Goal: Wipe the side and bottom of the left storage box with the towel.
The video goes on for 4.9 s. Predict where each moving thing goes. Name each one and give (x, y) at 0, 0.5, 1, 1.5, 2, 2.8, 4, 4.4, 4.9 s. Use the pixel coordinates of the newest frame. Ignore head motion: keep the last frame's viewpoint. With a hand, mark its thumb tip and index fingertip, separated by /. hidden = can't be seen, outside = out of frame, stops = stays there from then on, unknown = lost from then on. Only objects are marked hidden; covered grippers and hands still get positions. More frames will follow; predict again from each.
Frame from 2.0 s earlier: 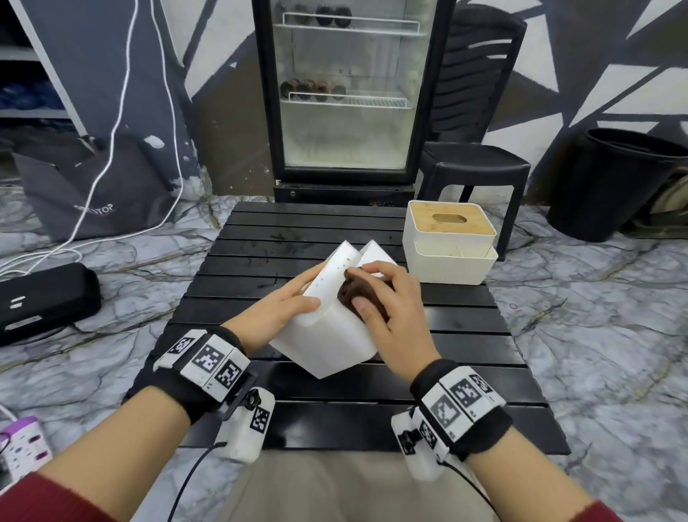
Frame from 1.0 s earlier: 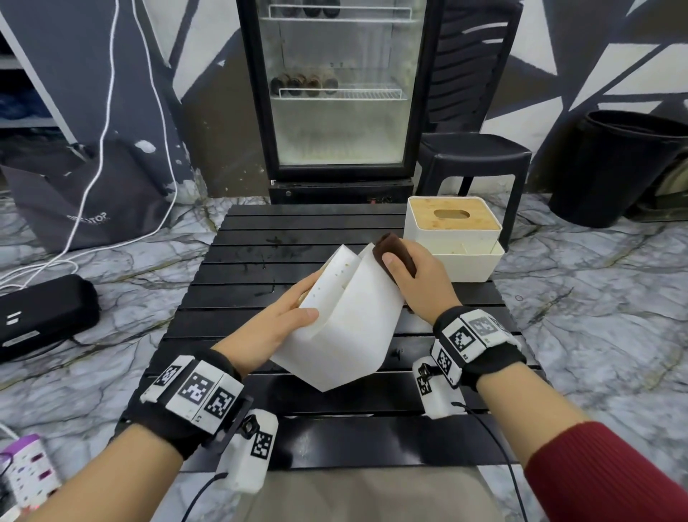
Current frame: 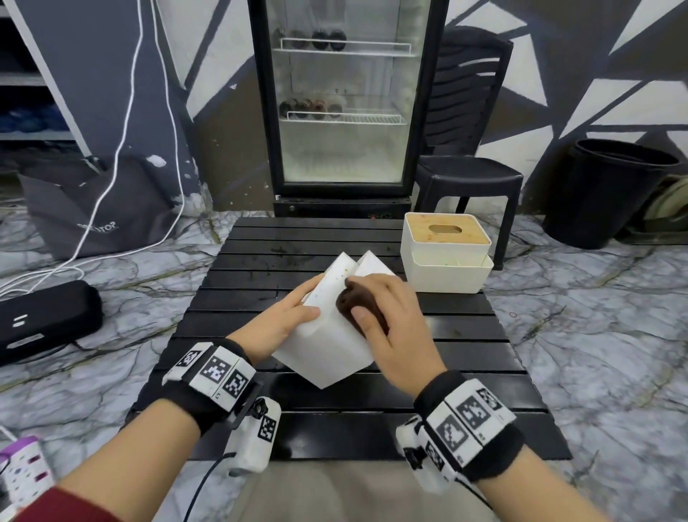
white storage box with wooden lid: (331, 325) (325, 330) (331, 321) (329, 316) (316, 324) (338, 330) (325, 325) (326, 319) (327, 316)
dark brown towel: (358, 305) (338, 314) (359, 275) (361, 254) (341, 254) (388, 291) (368, 307) (359, 282) (354, 287)
left hand: (321, 312)/(332, 277) (321, 310)/(331, 277) (318, 312)/(331, 274) (311, 308)/(325, 272) (281, 282)/(278, 255) (334, 323)/(315, 273) (329, 279)/(307, 267) (332, 272)/(307, 255) (335, 271)/(313, 250)
right hand: (358, 308)/(348, 281) (338, 321)/(328, 294) (358, 275)/(348, 255) (356, 255)/(352, 236) (338, 255)/(341, 247) (383, 290)/(379, 267) (365, 305)/(360, 280) (353, 280)/(353, 266) (349, 283)/(342, 271)

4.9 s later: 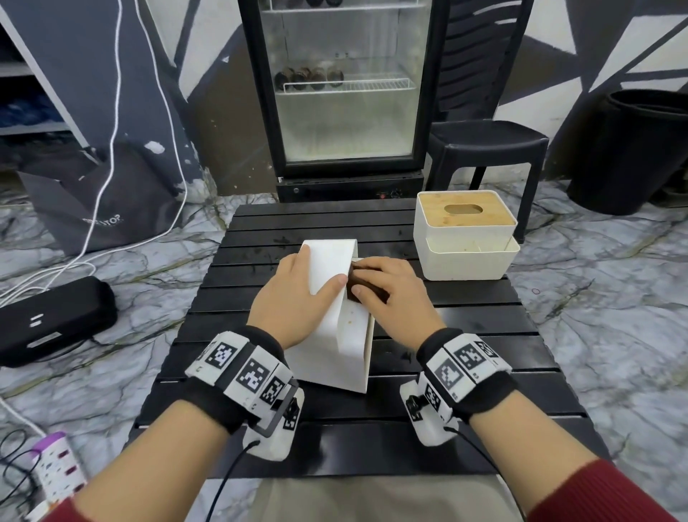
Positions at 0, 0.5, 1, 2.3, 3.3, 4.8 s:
dark brown towel: (362, 286) (364, 272) (361, 289) (362, 290) (356, 329) (358, 339)
right hand: (356, 283)/(348, 269) (352, 264)/(344, 253) (353, 285)/(344, 269) (357, 288)/(347, 270) (343, 317)/(332, 311) (347, 327)/(334, 314)

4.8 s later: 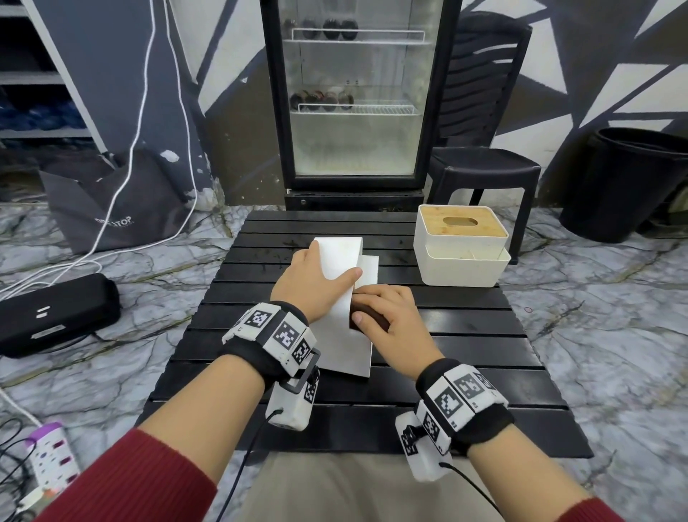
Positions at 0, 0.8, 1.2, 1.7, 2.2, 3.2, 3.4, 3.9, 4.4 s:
white storage box with wooden lid: (340, 312) (344, 310) (347, 309) (335, 318) (324, 317) (359, 311) (360, 312) (363, 314) (367, 312)
dark brown towel: (365, 316) (386, 298) (442, 331) (442, 350) (442, 350) (442, 350) (442, 350) (442, 350) (441, 344)
left hand: (355, 267)/(318, 241) (360, 271)/(331, 241) (356, 278)/(336, 231) (328, 287)/(312, 239) (312, 281)/(308, 267) (324, 338)/(316, 323) (325, 338)/(317, 324) (332, 330)/(323, 301) (367, 326)/(350, 272)
right hand: (354, 311)/(343, 300) (391, 302)/(377, 287) (449, 330)/(443, 321) (409, 295)/(406, 281) (355, 272)/(371, 257) (403, 342)/(406, 319) (404, 343)/(407, 321) (422, 309)/(421, 302) (438, 361)/(428, 331)

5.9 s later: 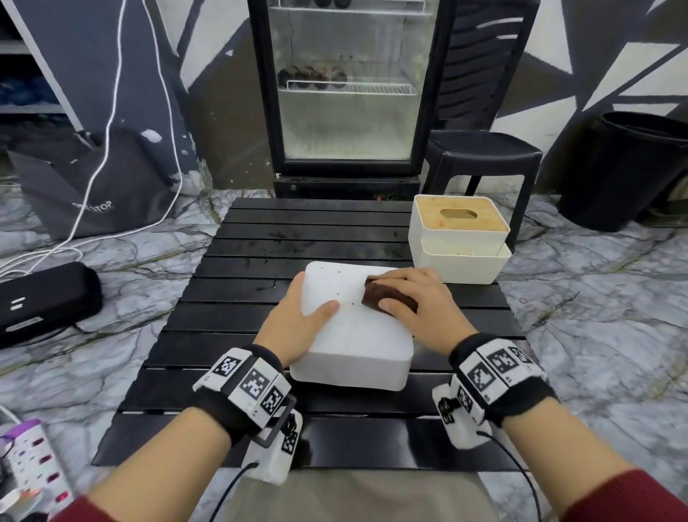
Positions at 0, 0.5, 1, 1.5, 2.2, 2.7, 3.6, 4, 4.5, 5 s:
dark brown towel: (385, 295) (386, 270) (370, 320) (360, 334) (368, 280) (369, 270) (378, 338) (373, 325) (378, 278) (381, 264)
left hand: (333, 297)/(316, 269) (334, 296)/(314, 268) (335, 299)/(314, 269) (335, 299)/(316, 271) (334, 298)/(313, 269) (341, 299)/(316, 270) (325, 288)/(292, 266) (326, 291)/(303, 267) (327, 289)/(310, 267) (328, 289)/(311, 267)
right hand: (382, 298)/(373, 280) (386, 272)/(376, 257) (369, 324)/(354, 303) (355, 337)/(341, 314) (366, 280)/(356, 265) (367, 272)/(360, 256) (375, 340)/(360, 316) (367, 331)/(354, 309) (374, 280)/(368, 265) (378, 265)/(373, 254)

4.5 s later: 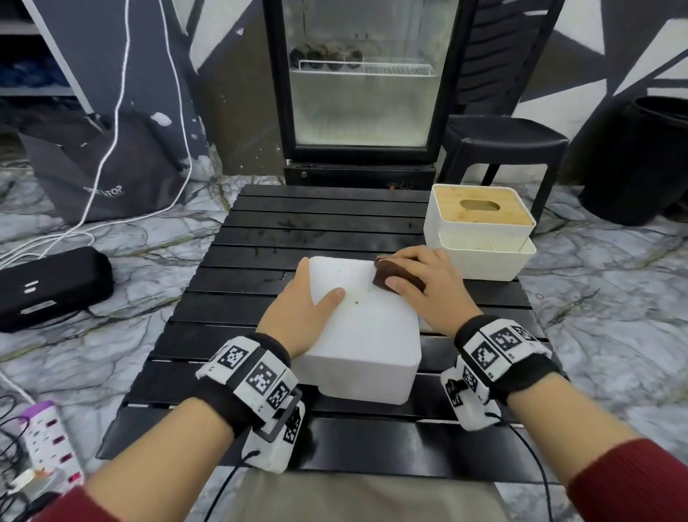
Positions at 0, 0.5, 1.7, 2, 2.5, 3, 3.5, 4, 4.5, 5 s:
white storage box with wooden lid: (360, 328) (359, 328) (360, 329) (361, 328) (363, 337) (344, 329) stops
dark brown towel: (393, 274) (397, 259) (370, 276) (370, 267) (398, 275) (395, 335) (350, 321) (358, 271) (376, 272) (386, 310)
left hand: (338, 284)/(321, 260) (340, 285)/(322, 260) (340, 286)/(321, 261) (340, 285)/(320, 260) (345, 325)/(296, 264) (321, 279)/(297, 252) (320, 281)/(296, 251) (321, 281)/(299, 251) (320, 280)/(295, 252) (319, 280)/(293, 254)
right hand: (389, 276)/(382, 259) (394, 259)/(388, 248) (369, 278)/(358, 260) (368, 267)/(358, 251) (395, 274)/(394, 257) (390, 330)/(379, 300) (345, 321)/(332, 296) (355, 269)/(347, 252) (376, 271)/(367, 250) (381, 307)/(374, 284)

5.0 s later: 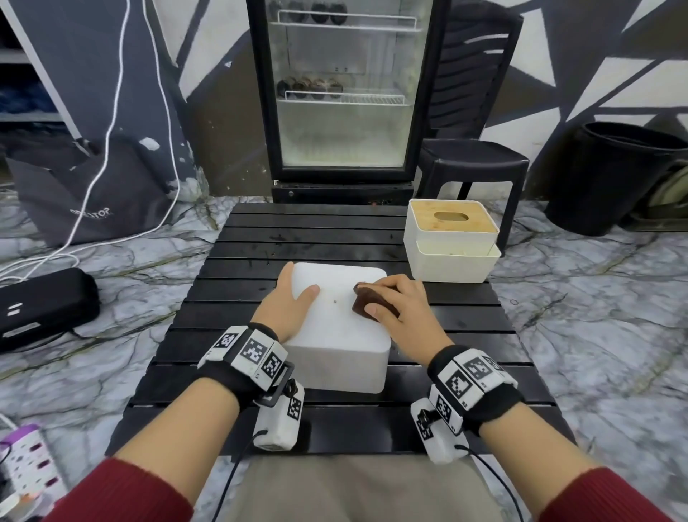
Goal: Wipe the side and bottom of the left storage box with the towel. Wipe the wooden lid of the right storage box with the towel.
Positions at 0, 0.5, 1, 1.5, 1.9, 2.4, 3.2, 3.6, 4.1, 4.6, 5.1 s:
white storage box with wooden lid: (338, 326) (336, 325) (346, 326) (364, 329) (364, 329) (353, 285) (347, 301) (348, 305) (348, 312) (298, 253) (273, 235)
dark brown towel: (372, 302) (397, 311) (460, 349) (466, 350) hidden hidden hidden hidden hidden hidden hidden
left hand: (312, 283)/(287, 261) (313, 284)/(287, 261) (322, 285)/(292, 263) (336, 287)/(316, 270) (340, 287)/(331, 275) (322, 271)/(311, 232) (311, 257)/(298, 234) (324, 289)/(289, 246) (312, 328)/(295, 265) (272, 289)/(264, 225) (245, 269)/(244, 219)
right hand: (368, 303)/(361, 284) (390, 311)/(384, 298) (458, 349)/(450, 331) (418, 292)/(420, 283) (380, 285)/(388, 285) (374, 281)/(388, 225) (376, 256)/(392, 235) (369, 283)/(398, 243) (368, 324)/(390, 268) (326, 276)/(331, 225) (299, 261)/(299, 218)

